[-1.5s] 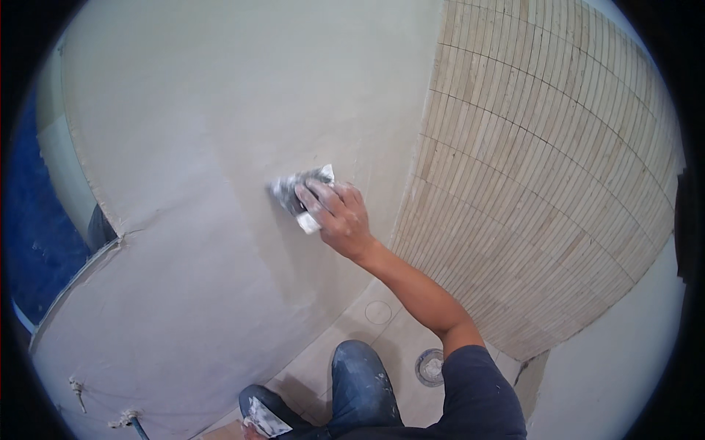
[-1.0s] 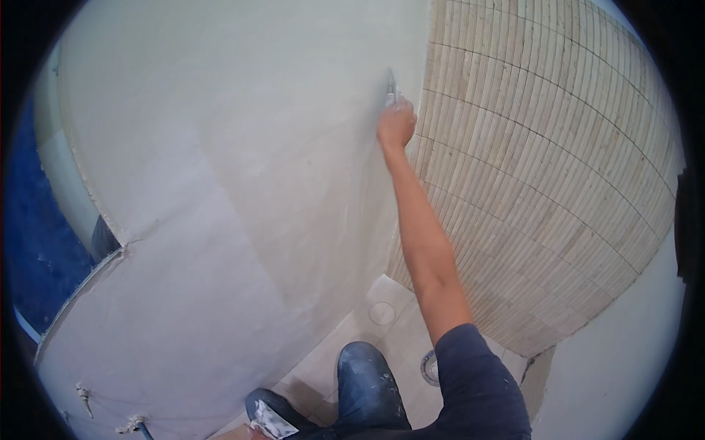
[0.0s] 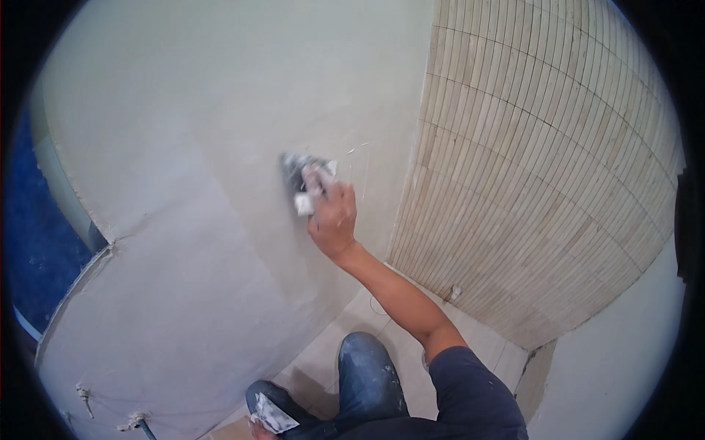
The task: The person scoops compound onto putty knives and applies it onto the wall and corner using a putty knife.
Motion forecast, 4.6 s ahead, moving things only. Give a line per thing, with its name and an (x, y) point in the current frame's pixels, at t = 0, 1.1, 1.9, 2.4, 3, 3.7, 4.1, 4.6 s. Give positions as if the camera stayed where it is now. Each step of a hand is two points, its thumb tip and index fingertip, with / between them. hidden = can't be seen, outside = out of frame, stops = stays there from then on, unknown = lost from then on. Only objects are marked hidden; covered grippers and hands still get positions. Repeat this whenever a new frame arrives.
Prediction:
metal putty knife: (305, 179) (361, 239) (379, 123) (370, 213) (326, 199) (301, 149) (354, 244) (283, 277)
right hand: (329, 192)/(322, 162) (372, 223)/(367, 223) (380, 130)/(384, 124) (370, 194)/(367, 191) (323, 208)/(329, 191) (289, 161)/(320, 148) (352, 244)/(356, 236) (292, 273)/(301, 262)

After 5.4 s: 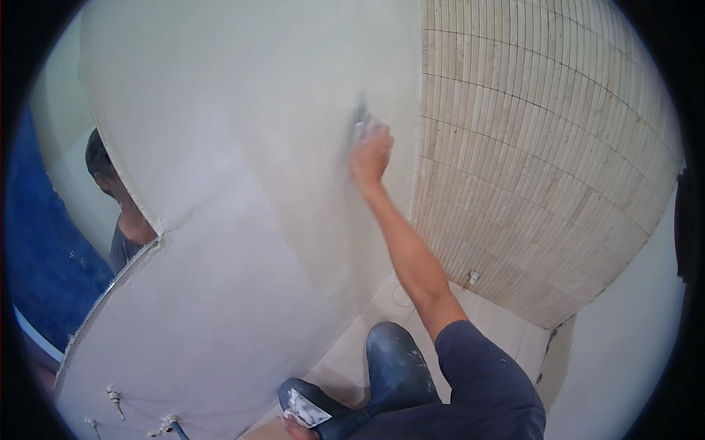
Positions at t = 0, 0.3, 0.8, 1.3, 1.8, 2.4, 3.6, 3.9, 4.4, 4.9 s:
metal putty knife: (362, 121) (295, 207) (396, 102) (368, 138) (336, 138) (403, 68) (348, 298) (349, 286) (420, 100) (312, 184)
metal putty knife: (305, 410) (308, 408) (309, 408) (308, 406) (308, 407) (309, 405) (305, 335) (239, 346) (294, 399) (303, 399)
left hand: (289, 413)/(290, 406) (291, 411)/(293, 406) (293, 411)/(297, 406) (292, 411)/(295, 406) (292, 410)/(297, 405) (294, 409)/(300, 404) (280, 344)/(275, 332) (253, 357)/(224, 355) (277, 401)/(272, 395) (288, 402)/(286, 395)
right hand: (359, 129)/(369, 118) (313, 213)/(302, 190) (392, 104)/(399, 97) (372, 153)/(369, 135) (343, 152)/(345, 130) (400, 72)/(406, 69) (365, 303)/(348, 297) (375, 285)/(356, 286) (421, 103)/(422, 100) (340, 185)/(331, 162)

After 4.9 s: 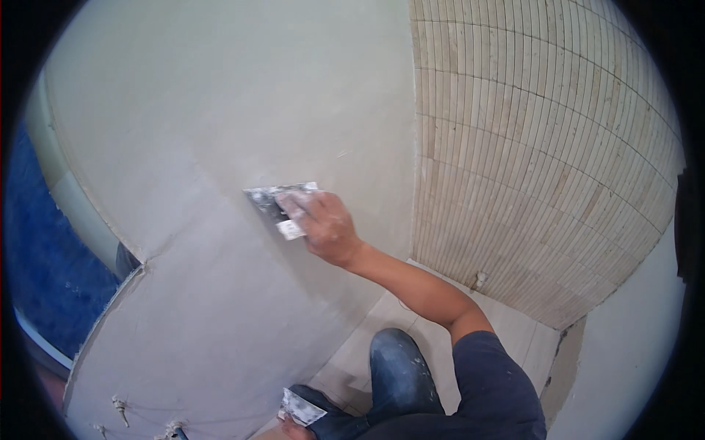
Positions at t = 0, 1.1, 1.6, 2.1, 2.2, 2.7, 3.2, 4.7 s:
metal putty knife: (283, 207) (320, 181) (387, 123) (326, 208) (387, 169) (344, 178) (317, 387) (347, 202)
metal putty knife: (301, 409) (309, 409) (311, 407) (310, 408) (312, 406) (311, 407) (297, 372) (283, 422)
left hand: (286, 413)/(285, 406) (297, 411)/(298, 405) (296, 410)/(294, 402) (294, 411)/(292, 403) (295, 410)/(293, 402) (294, 411)/(290, 403) (292, 378)/(296, 370) (270, 424)/(265, 418)
right hand: (313, 205)/(300, 182) (341, 192)/(337, 175) (385, 131)/(389, 119) (340, 217)/(327, 200) (382, 180)/(382, 165) (344, 193)/(346, 170) (324, 385)/(304, 382) (356, 216)/(358, 197)

